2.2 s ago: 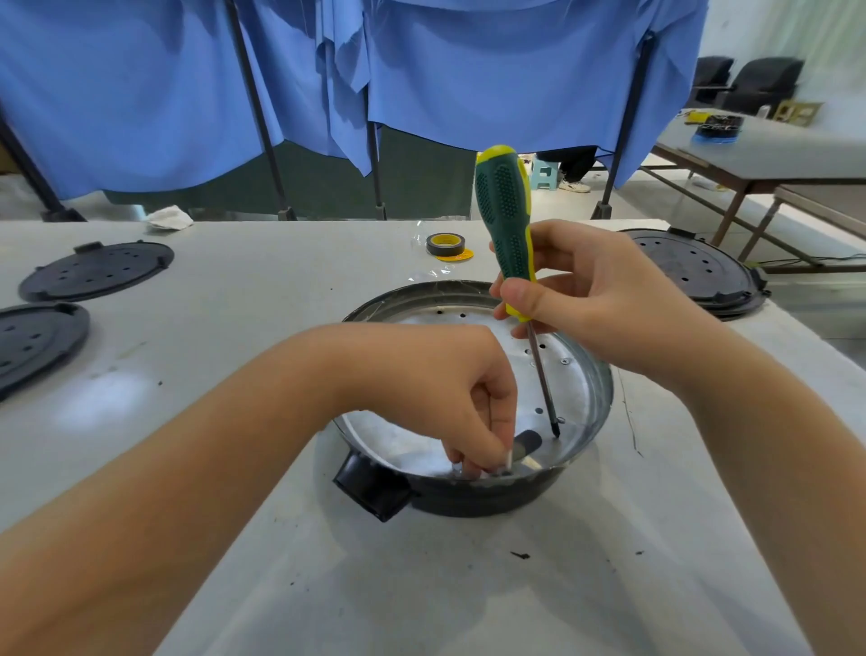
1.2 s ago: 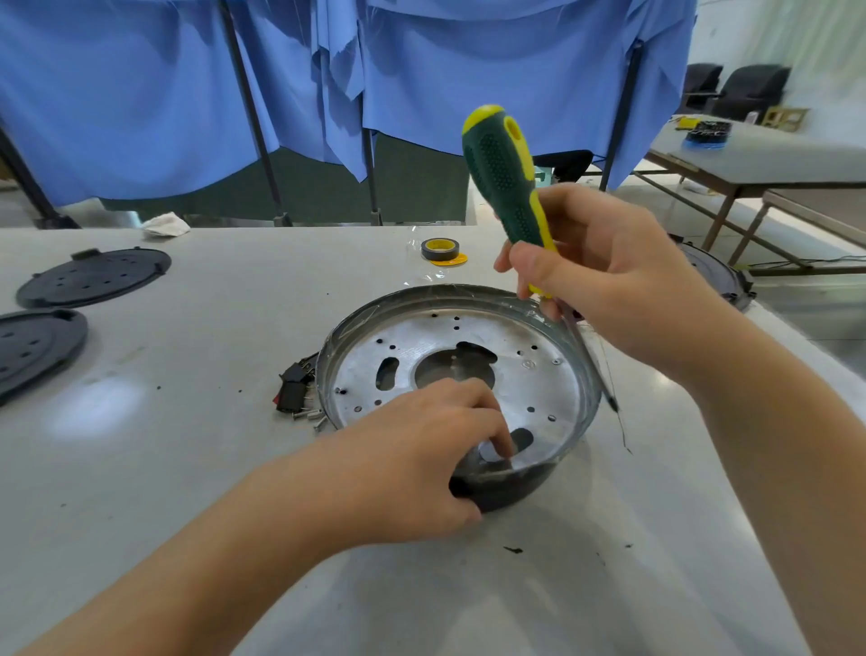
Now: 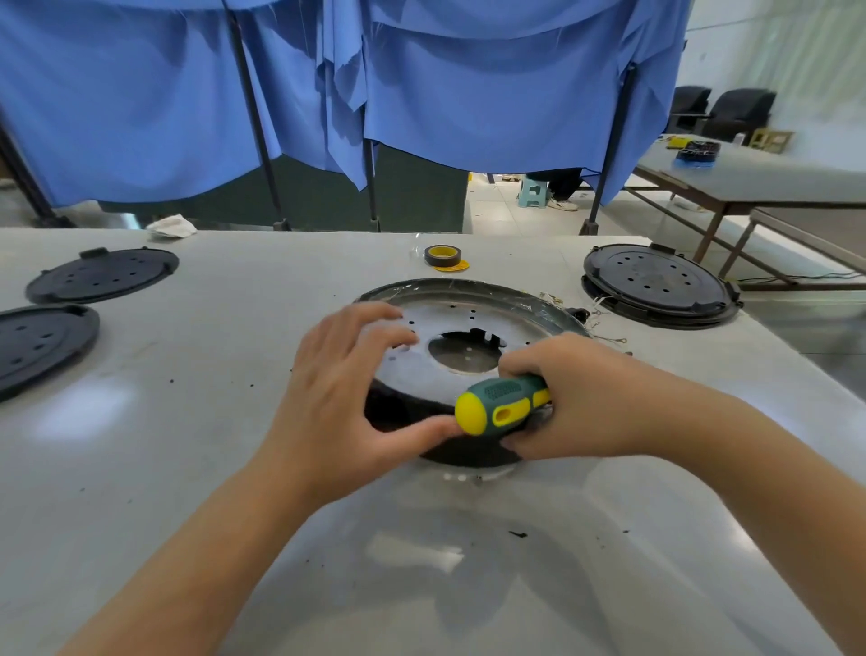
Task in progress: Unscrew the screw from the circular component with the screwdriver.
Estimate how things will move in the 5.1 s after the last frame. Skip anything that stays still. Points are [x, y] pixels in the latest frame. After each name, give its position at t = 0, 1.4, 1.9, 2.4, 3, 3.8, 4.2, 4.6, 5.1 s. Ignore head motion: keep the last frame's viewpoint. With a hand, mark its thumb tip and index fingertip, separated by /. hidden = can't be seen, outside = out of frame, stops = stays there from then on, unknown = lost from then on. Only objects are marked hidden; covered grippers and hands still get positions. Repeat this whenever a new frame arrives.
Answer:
green and yellow screwdriver: [521, 398] [529, 331] [527, 335] [517, 344] [515, 355] [487, 396] [481, 368] [554, 253] [528, 267]
round perforated metal plate: [471, 349] [468, 298] [473, 302] [470, 309] [475, 315] [487, 338] [503, 357] [506, 361] [492, 382]
black plastic ring housing: [463, 446] [469, 381] [471, 384] [466, 390] [468, 398] [455, 431] [490, 461] [501, 461] [487, 494]
left hand: [454, 410]/[417, 349] [483, 420]/[476, 414] [370, 393]/[365, 402] [404, 403]/[399, 406] [402, 432]/[394, 437] [381, 383]/[384, 382] [380, 368]/[385, 359] [412, 384]/[389, 331] [383, 379]/[366, 313]
right hand: [504, 437]/[528, 408] [490, 373]/[511, 355] [490, 378]/[511, 358] [486, 386]/[509, 366] [488, 393]/[505, 370] [464, 428]/[497, 410] [432, 388]/[472, 396] [536, 189]/[512, 225] [526, 228]/[498, 234]

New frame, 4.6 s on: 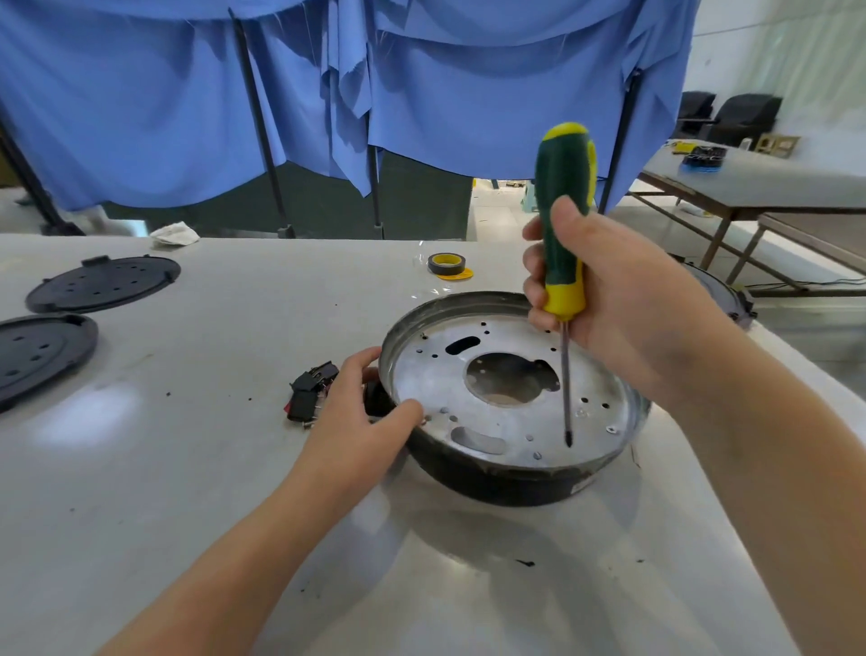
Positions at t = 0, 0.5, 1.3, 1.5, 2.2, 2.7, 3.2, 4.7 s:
green and yellow screwdriver: [564, 268] [536, 283] [541, 321] [537, 323] [536, 316] [560, 312] [541, 306] [523, 318]
round perforated metal plate: [513, 380] [498, 403] stops
black plastic ring housing: [507, 488] [493, 524] stops
left hand: [414, 401]/[390, 345] [384, 395]/[367, 326] [358, 418]/[377, 336] [355, 418]/[375, 339] [347, 410]/[372, 344] [357, 395]/[381, 331] [468, 370]/[498, 344] [530, 428]/[541, 425]
right hand: [545, 201]/[519, 238] [535, 242]/[505, 248] [533, 275]/[511, 296] [529, 280]/[506, 299] [500, 363]/[519, 305] [542, 343]/[508, 306] [528, 323]/[510, 279] [497, 361]/[477, 319]

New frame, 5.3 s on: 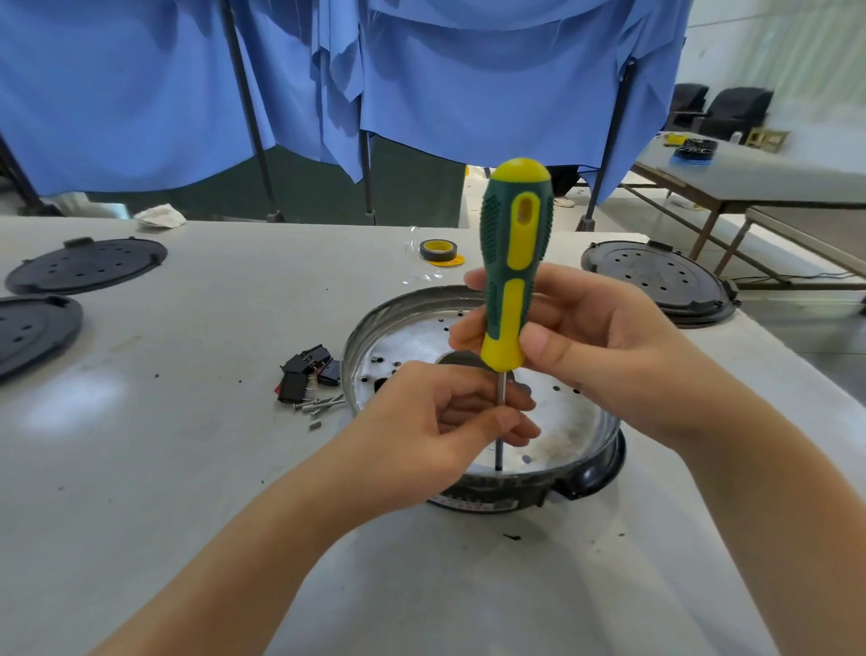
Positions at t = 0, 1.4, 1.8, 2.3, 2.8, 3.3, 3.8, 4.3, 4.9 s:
green and yellow screwdriver: [506, 304] [532, 296] [533, 298] [535, 297] [534, 296] [528, 292] [534, 292] stops
left hand: [507, 414]/[530, 405] [524, 421]/[536, 411] [535, 422]/[529, 411] [536, 419]/[525, 407] [536, 421]/[525, 407] [535, 423]/[524, 409] [532, 417]/[528, 404] [535, 420]/[517, 408] [524, 417]/[536, 398]
right hand: [510, 333]/[468, 286] [524, 346]/[511, 287] [515, 341]/[501, 293] [515, 350]/[498, 295] [523, 339]/[510, 285] [513, 343]/[500, 286] [521, 345]/[504, 289] [524, 347]/[505, 295] [519, 356]/[504, 290]

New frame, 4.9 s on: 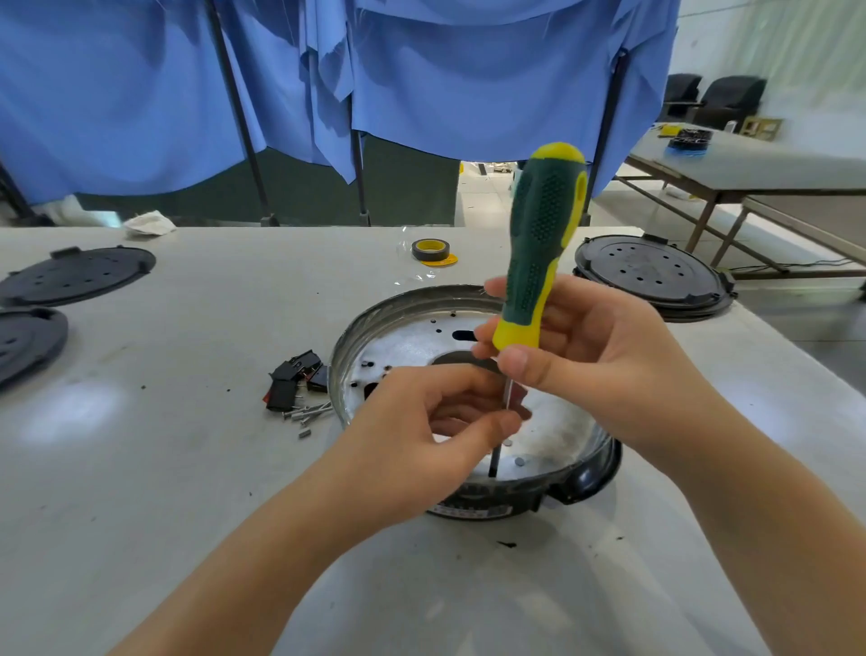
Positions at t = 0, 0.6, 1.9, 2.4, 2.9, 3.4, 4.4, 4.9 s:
green and yellow screwdriver: [525, 291] [512, 290] [506, 289] [524, 291] [522, 289] [539, 288] [560, 276] [552, 280]
left hand: [515, 422]/[527, 402] [522, 423]/[516, 414] [519, 429]/[504, 422] [522, 427]/[509, 420] [532, 430]/[501, 418] [526, 431]/[508, 414] [499, 473]/[512, 483] [519, 470]/[506, 467]
right hand: [505, 361]/[489, 292] [505, 351]/[494, 305] [514, 323]/[465, 301] [509, 335]/[470, 301] [489, 350]/[470, 306] [509, 336]/[475, 295] [544, 313]/[531, 272] [533, 315]/[524, 274]

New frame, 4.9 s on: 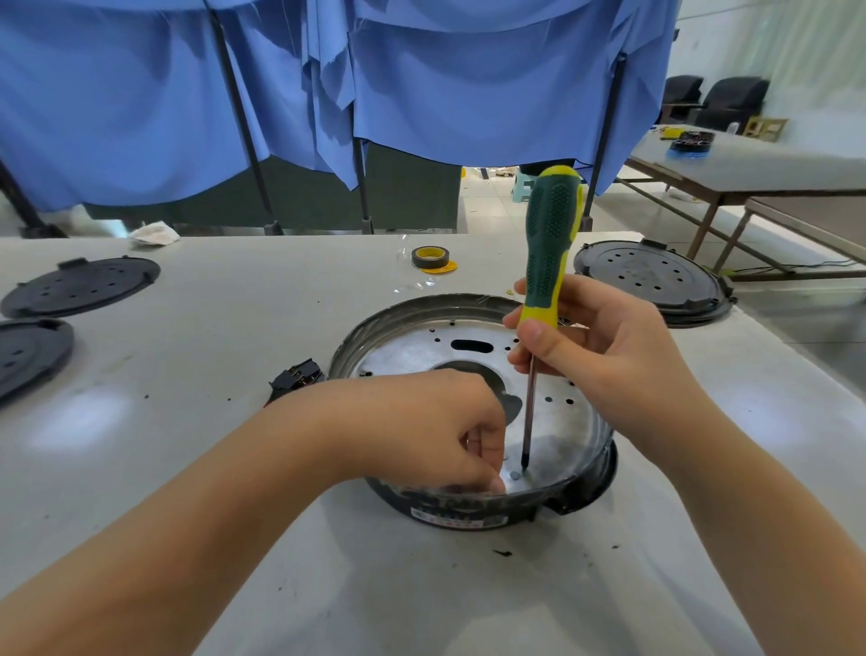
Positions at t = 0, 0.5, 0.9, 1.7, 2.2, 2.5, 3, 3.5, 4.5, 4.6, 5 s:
green and yellow screwdriver: [543, 292] [564, 276] [550, 288] [524, 431] [603, 379] [641, 367] [599, 368] [588, 387] [598, 384] [602, 375] [616, 352]
round perforated metal plate: [470, 390] [470, 390] [470, 390] [464, 396] [465, 395] [456, 370] [333, 259] [318, 288] [313, 296] stops
black plastic ring housing: [468, 517] [468, 517] [468, 517] [459, 516] [461, 513] [461, 513] [461, 513] [461, 513] [467, 515] [470, 508] [476, 478]
small silver screw: hidden [444, 378] [284, 418] hidden hidden hidden hidden hidden hidden hidden hidden
left hand: [513, 479]/[500, 477] [438, 374]/[440, 360] [294, 389]/[291, 393] [380, 494]/[395, 415] [399, 481]/[394, 481] [388, 449]/[390, 451] [326, 328]/[329, 320] [331, 327]/[330, 324] [357, 424]/[367, 398] [350, 422]/[368, 413] [360, 406]/[371, 408]
right hand: [524, 327]/[515, 286] [538, 301]/[529, 273] [493, 313]/[511, 324] [480, 496]/[511, 443] [556, 379]/[586, 393] [597, 358]/[621, 385] [560, 370]/[579, 369] [558, 388]/[580, 399] [586, 415]/[612, 437] [590, 409]/[602, 438] [594, 384]/[628, 394]

